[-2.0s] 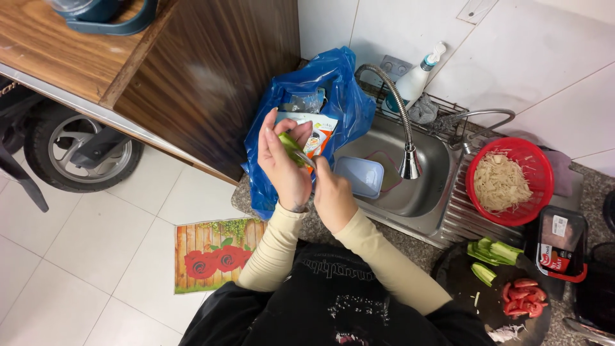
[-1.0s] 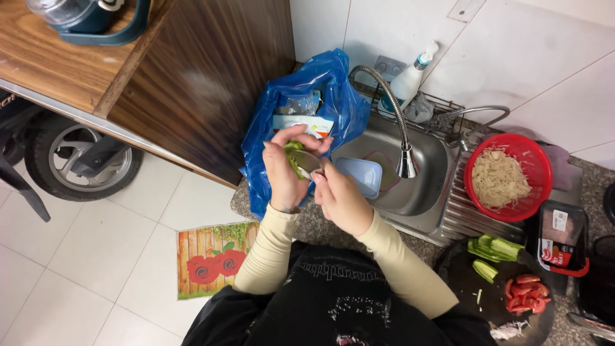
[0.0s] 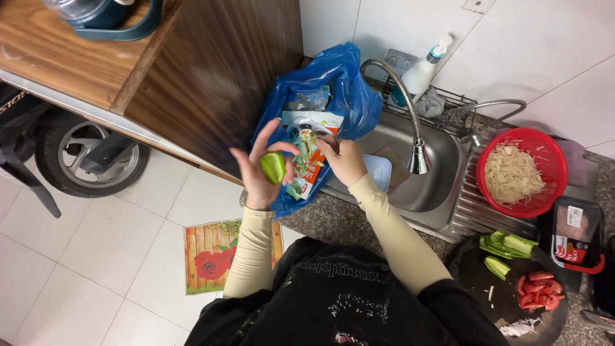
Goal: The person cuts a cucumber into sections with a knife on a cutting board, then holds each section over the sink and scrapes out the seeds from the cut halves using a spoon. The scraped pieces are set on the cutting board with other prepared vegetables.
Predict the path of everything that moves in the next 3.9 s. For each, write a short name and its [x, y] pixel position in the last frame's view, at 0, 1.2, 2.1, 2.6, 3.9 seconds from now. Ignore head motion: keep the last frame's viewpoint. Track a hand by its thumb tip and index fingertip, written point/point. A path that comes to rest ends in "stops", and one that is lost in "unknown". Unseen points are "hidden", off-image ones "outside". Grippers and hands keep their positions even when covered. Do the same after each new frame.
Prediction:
metal spoon: [325, 140] [430, 198] [481, 322] [537, 329] [293, 150]
short cucumber half: [273, 167] [441, 196] [493, 300] stops
tapered cucumber half: [497, 268] [497, 268] [488, 268] [497, 280] [280, 148]
left hand: [229, 150]/[278, 119] [456, 173]/[471, 162] [475, 269]/[487, 266] [495, 293]/[508, 276] [263, 136]/[286, 134]
right hand: [319, 140]/[319, 139] [424, 200]/[423, 191] [477, 315]/[480, 325] [530, 327]/[515, 328] [299, 157]/[304, 154]

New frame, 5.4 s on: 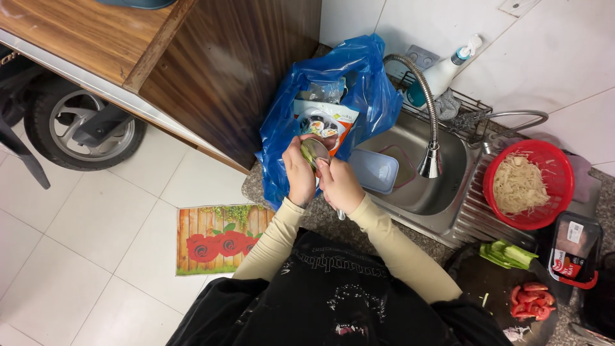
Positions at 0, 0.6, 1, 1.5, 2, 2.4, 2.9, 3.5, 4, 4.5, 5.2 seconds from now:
metal spoon: [318, 154] [333, 143] [327, 134] [327, 134] [312, 154] [312, 156] [316, 158] [335, 133] [327, 139] [312, 159] [320, 167]
tapered cucumber half: [308, 154] [306, 154] [310, 158] [292, 150] [300, 150] [301, 154] [308, 147] [291, 139] [290, 139] [299, 152] [314, 151]
left hand: [294, 138]/[320, 141] [293, 133]/[317, 136] [296, 129]/[324, 150] [277, 129]/[296, 122] [284, 143]/[299, 127] [281, 146]/[302, 133] [287, 133]/[318, 126] [268, 125]/[290, 110] [267, 127]/[289, 118] [280, 148]/[298, 133] [296, 139]/[326, 142]
right hand: [320, 161]/[321, 175] [327, 148]/[323, 141] [315, 142]/[317, 141] [332, 143]/[335, 137] [322, 174]/[322, 152] [318, 169]/[322, 158] [319, 167]/[313, 166] [331, 133]/[333, 134] [332, 147]/[335, 144] [321, 173]/[323, 165] [326, 174]/[320, 180]

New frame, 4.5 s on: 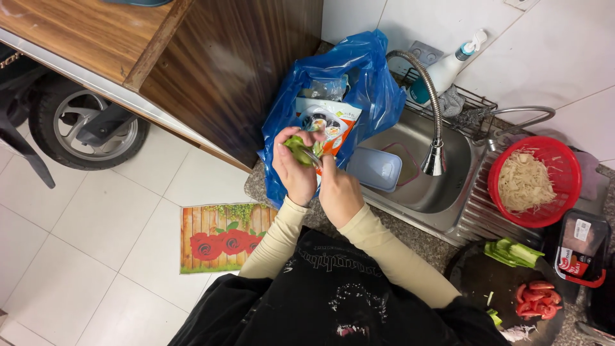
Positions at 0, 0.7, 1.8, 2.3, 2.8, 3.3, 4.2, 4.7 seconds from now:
metal spoon: [313, 157] [322, 164] [335, 145] [326, 130] [309, 136] [305, 160] [308, 146] [320, 144]
tapered cucumber half: [300, 150] [315, 148] [293, 146] [294, 147] [298, 148] [286, 140] [301, 141] [299, 145]
left hand: [280, 146]/[299, 130] [297, 137]/[328, 139] [270, 128]/[295, 119] [273, 127]/[293, 117] [273, 128]/[309, 125] [253, 124]/[299, 126] [263, 119]/[313, 128] [252, 131]/[303, 127]
right hand: [322, 171]/[325, 162] [327, 172]/[322, 177] [331, 150]/[341, 153] [329, 139]/[330, 135] [319, 145]/[325, 142] [311, 169]/[314, 157] [316, 156]/[319, 147] [326, 154]/[327, 143]

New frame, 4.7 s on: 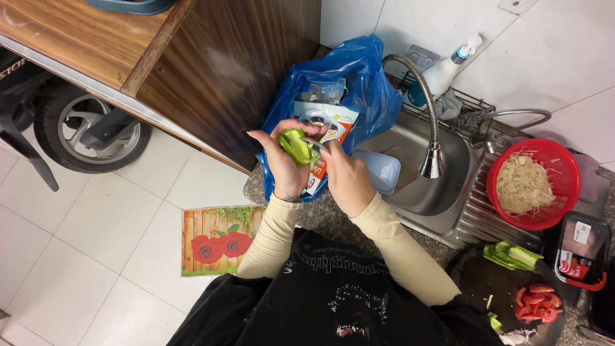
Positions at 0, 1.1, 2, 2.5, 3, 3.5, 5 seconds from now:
metal spoon: [316, 145] [305, 163] [326, 148] [316, 147] [320, 142] [317, 142] [322, 150]
tapered cucumber half: [295, 146] [291, 151] [281, 150] [282, 150] [300, 149] [299, 146] [307, 149]
left hand: [249, 133]/[300, 128] [266, 158]/[308, 138] [253, 132]/[280, 125] [269, 147]/[270, 123] [288, 132]/[313, 123] [265, 136]/[311, 125] [288, 142]/[313, 132]
right hand: [322, 155]/[323, 144] [307, 173]/[307, 184] [315, 150]/[326, 152] [307, 150]/[305, 158] [318, 144]/[315, 139] [333, 154]/[330, 142] [329, 157]/[332, 159]

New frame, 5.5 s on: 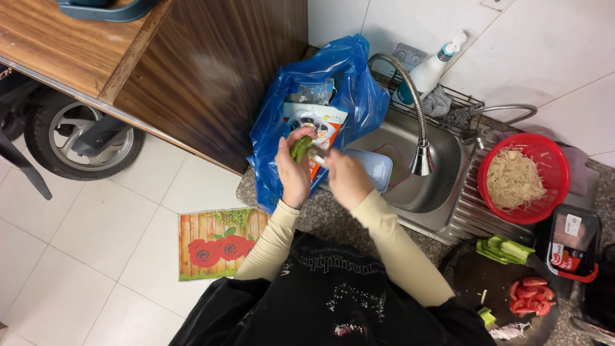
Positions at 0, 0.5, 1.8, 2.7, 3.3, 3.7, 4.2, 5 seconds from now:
metal spoon: [319, 157] [309, 162] [320, 154] [317, 159] [312, 158] [324, 147] [326, 149] [341, 157]
tapered cucumber half: [300, 148] [306, 151] [310, 148] [307, 146] [306, 147] [310, 146] [306, 147] [281, 140]
left hand: [280, 140]/[309, 132] [288, 141]/[317, 138] [295, 140]/[318, 130] [289, 139]/[317, 129] [287, 140]/[317, 132] [290, 138]/[317, 127] [286, 138]/[313, 123] [266, 128]/[277, 112]
right hand: [329, 163]/[330, 164] [321, 173]/[321, 172] [325, 164]/[328, 165] [324, 165]/[328, 166] [320, 168]/[322, 168] [330, 157]/[331, 158] [332, 155]/[335, 157] [336, 160]/[328, 165]

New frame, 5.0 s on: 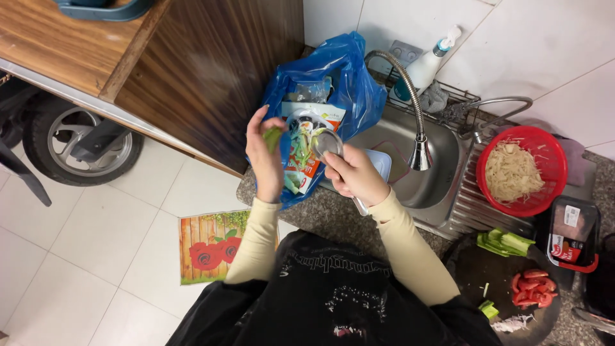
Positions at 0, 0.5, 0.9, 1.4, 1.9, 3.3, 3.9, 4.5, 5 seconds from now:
metal spoon: [332, 154] [330, 158] [328, 161] [327, 164] [351, 169] [534, 341] outside outside [567, 318]
tapered cucumber half: [272, 138] [281, 151] [286, 149] [281, 131] [282, 120] [474, 260] [475, 286] stops
pale green cucumber section: [516, 242] [516, 242] [516, 242] [516, 242] [516, 242] [516, 242] [516, 242] [512, 245] [532, 248]
left hand: [256, 127]/[267, 111] [311, 161]/[295, 125] [313, 156]/[298, 122] [315, 147]/[295, 105] [299, 132]/[306, 112] [476, 272]/[480, 259] [495, 288]/[520, 285] [500, 249]/[507, 233] [527, 243]/[531, 238]
right hand: [328, 157]/[321, 162] [331, 164]/[330, 169] [328, 167]/[326, 171] [328, 172]/[327, 176] [351, 176]/[350, 175] [523, 339]/[525, 339] outside outside [561, 323]/[559, 319]

